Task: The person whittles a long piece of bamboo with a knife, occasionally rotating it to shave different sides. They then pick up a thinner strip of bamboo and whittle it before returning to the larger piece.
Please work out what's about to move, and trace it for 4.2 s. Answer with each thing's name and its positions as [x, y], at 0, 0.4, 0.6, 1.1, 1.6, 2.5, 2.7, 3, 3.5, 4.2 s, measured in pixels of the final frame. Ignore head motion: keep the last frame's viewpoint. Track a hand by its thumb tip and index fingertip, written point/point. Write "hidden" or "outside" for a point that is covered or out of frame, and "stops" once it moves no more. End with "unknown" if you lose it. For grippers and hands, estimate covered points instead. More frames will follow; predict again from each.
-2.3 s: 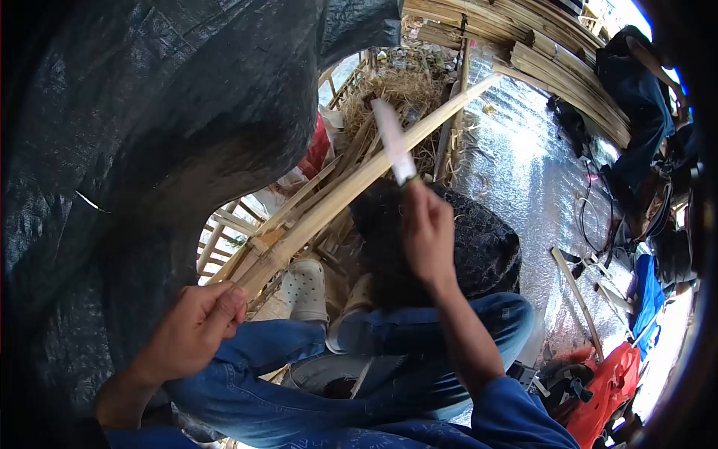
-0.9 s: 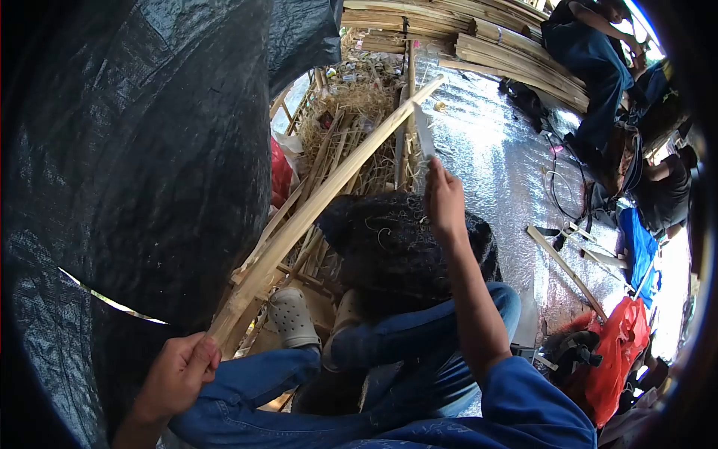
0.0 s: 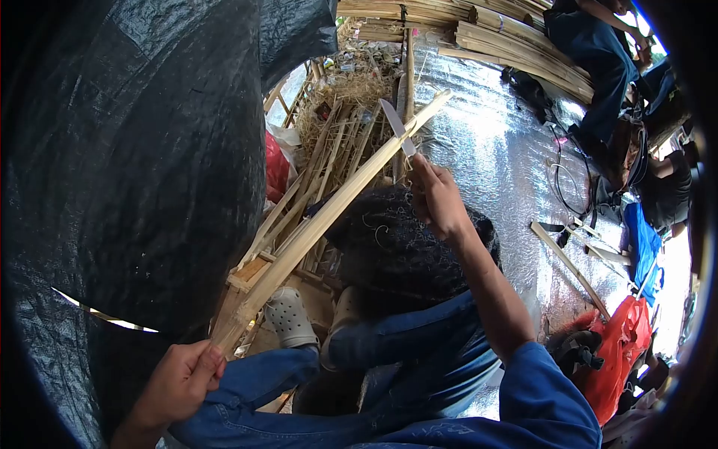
long bamboo strip: [331, 210] [318, 217] [319, 216] [318, 209] [323, 222] [281, 238] [297, 222] [292, 190] [315, 200] [272, 282]
knife with green handle: [406, 144] [336, 193] [269, 297] [343, 197] [293, 255] [366, 158] [301, 240] [404, 154] [380, 159] [406, 151]
left hand: [218, 347]/[218, 379] [216, 343]/[218, 376] [221, 335]/[223, 370] [225, 330]/[228, 365] [233, 336]/[233, 368] [220, 333]/[223, 368] [224, 327]/[226, 363] [205, 316]/[205, 343] [266, 261]/[265, 270] [225, 333]/[232, 345]
right hand: [415, 157]/[412, 184] [360, 203]/[355, 235] [293, 307]/[305, 319] [361, 214]/[353, 237] [318, 271]/[327, 288] [379, 179]/[374, 211] [319, 262]/[318, 270] [414, 164]/[405, 184] [374, 195]/[378, 192] [403, 169]/[403, 173]

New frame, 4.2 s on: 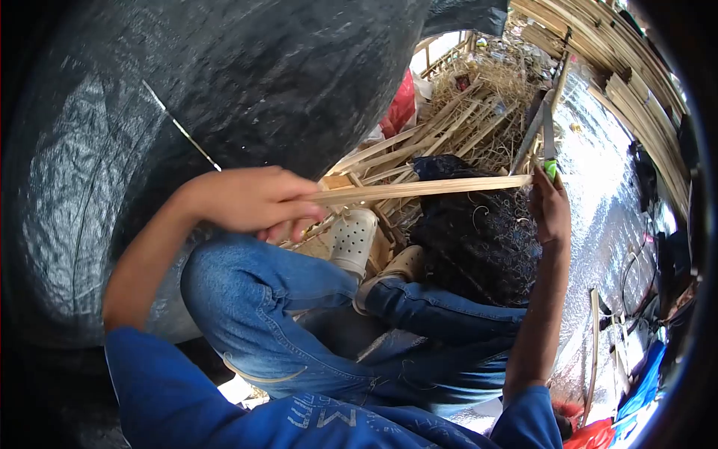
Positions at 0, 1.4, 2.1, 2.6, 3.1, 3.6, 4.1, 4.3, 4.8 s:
long bamboo strip: [387, 192] [441, 174] [451, 168] [442, 155] [441, 162] [441, 163] [444, 163] [450, 164] [455, 160]
knife with green handle: [549, 152] [429, 184] [415, 188] [503, 149] [508, 154] [423, 167] [493, 155] [421, 176] [399, 163]
left hand: [320, 212]/[313, 230] [360, 184]/[358, 166] [373, 182]/[362, 183] [355, 172]/[343, 176] [353, 185]/[343, 189] [357, 186]/[343, 190] [359, 183]/[344, 196] [366, 185]/[346, 198] [353, 183]/[335, 202]
right hand: [539, 165]/[536, 169] [425, 214]/[428, 225] [418, 211]/[418, 225] [500, 164]/[487, 190] [504, 167]/[492, 197] [431, 187]/[431, 218] [492, 170]/[491, 196] [425, 199]/[428, 212] [403, 188]/[405, 207]

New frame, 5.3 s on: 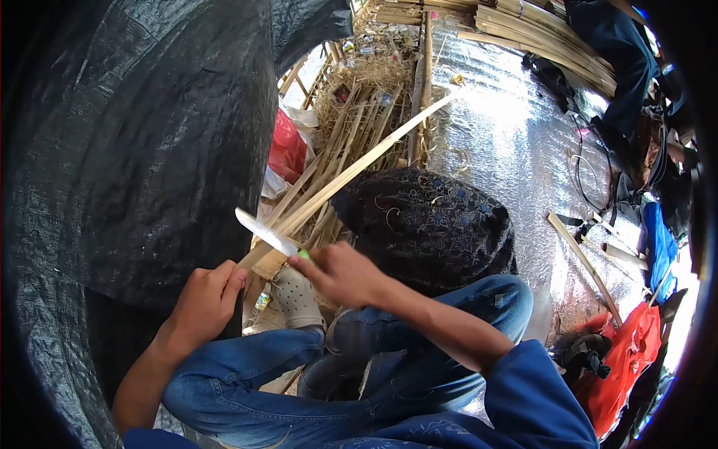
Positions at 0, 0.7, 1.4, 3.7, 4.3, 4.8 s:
long bamboo strip: [320, 198] [317, 204] [313, 210] hidden outside [397, 371]
knife with green handle: [282, 244] [370, 159] [417, 145] hidden outside [530, 288]
left hand: [242, 269]/[236, 284] [236, 282]/[231, 296] [228, 290]/[222, 302] unknown
right hand: [308, 239]/[332, 254] [375, 177]/[382, 204] [412, 158]/[410, 183] unknown

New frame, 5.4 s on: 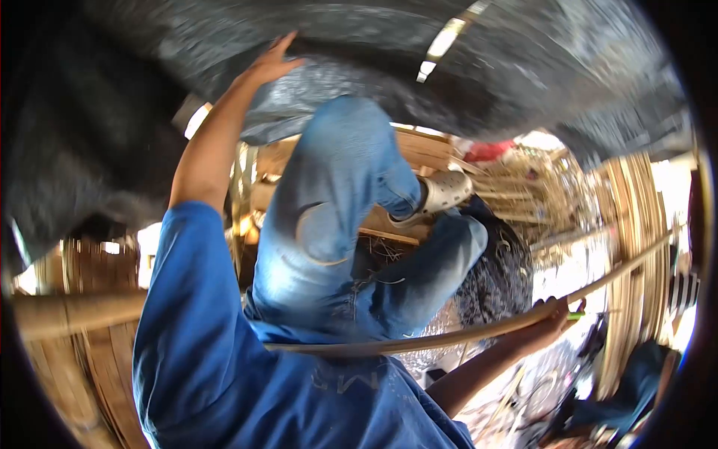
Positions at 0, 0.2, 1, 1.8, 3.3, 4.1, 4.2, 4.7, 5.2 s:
long bamboo strip: [494, 329] [472, 337] [486, 337] [467, 299] [367, 217] [367, 222] [364, 223] [364, 233] [362, 225]
knife with green handle: [583, 314] [562, 336] [539, 346] [534, 291] [357, 223] [358, 225] [364, 219] [368, 225] [366, 225]
black tarp: [370, 51] [361, 33] [353, 13] [310, 41] stops
left hand: [304, 62]/[295, 31] [319, 75]/[315, 47] [314, 82]/[307, 62] [368, 222]/[381, 214] [360, 225]/[359, 232] [355, 225]/[353, 238] [355, 226]/[353, 239] [345, 238]/[341, 250] [351, 227]/[349, 240]
right hand: [568, 301]/[571, 298] [544, 318]/[559, 319] [519, 326]/[543, 329] [504, 280]/[529, 278] [369, 235]/[373, 236] [368, 239]/[370, 237] [371, 235]/[374, 232] [374, 241]/[377, 244] [370, 241]/[373, 236]

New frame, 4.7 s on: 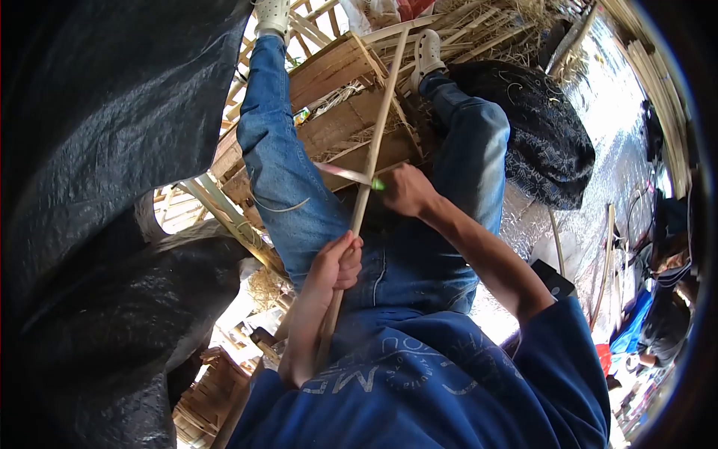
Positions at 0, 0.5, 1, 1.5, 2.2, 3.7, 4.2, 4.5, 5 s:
long bamboo strip: [361, 204] [352, 197] [350, 203] [357, 218] [354, 211] [364, 227] [363, 220] [365, 210] [344, 220]
knife with green handle: [362, 178] [360, 182] [358, 162] [366, 180] [353, 195] [375, 235] [370, 231] [388, 196] [373, 177]
left hand: [347, 228]/[353, 244] [343, 210]/[352, 224] [341, 221]/[351, 236] [346, 244]/[355, 256] [347, 212]/[358, 212] [362, 222]/[370, 227] [357, 222]/[360, 223] [372, 232]/[347, 205] [321, 269]/[332, 279]
right hand: [382, 190]/[388, 188] [377, 197]/[376, 187] [375, 164]/[386, 172] [379, 196]/[389, 191] [374, 202]/[382, 201] [396, 256]/[404, 241] [388, 251]/[400, 239] [397, 223]/[415, 222] [372, 189]/[383, 190]

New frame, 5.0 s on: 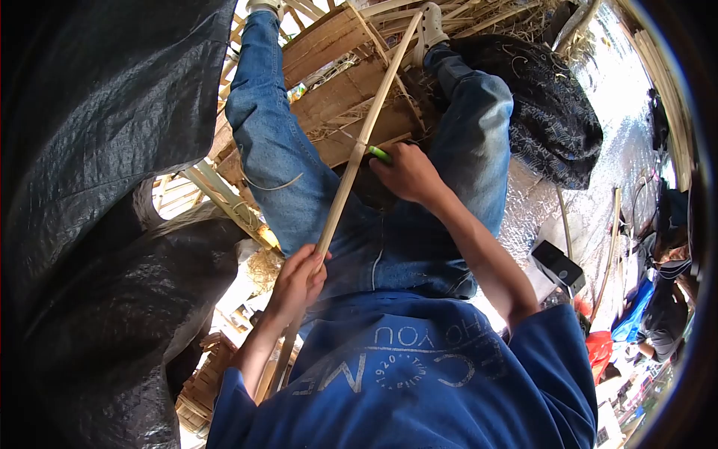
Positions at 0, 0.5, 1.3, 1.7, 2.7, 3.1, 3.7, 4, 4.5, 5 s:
long bamboo strip: [342, 196] [333, 189] [342, 181] [342, 176] [336, 175] [336, 182] [316, 263] [320, 193] [340, 189] [337, 186]
knife with green handle: [372, 150] [351, 156] [347, 165] [350, 158] [342, 181] [346, 167] [359, 131] [358, 166] [348, 171] [344, 171]
left hand: [318, 250]/[330, 260] [328, 232]/[298, 244] [344, 185]/[344, 203] [341, 172]/[345, 194] [329, 196]/[337, 219] [327, 221]/[337, 240] [293, 345]/[302, 356] [311, 237]/[322, 252] [335, 199]/[341, 211] [328, 195]/[336, 222]
right hand: [372, 163]/[384, 163] [356, 166]/[370, 172] [360, 177]/[368, 176] [361, 173]/[366, 166] [355, 171]/[361, 176] [359, 153]/[371, 170] [371, 140]/[379, 145] [363, 164]/[375, 173] [361, 171]/[369, 176] [359, 167]/[364, 173]

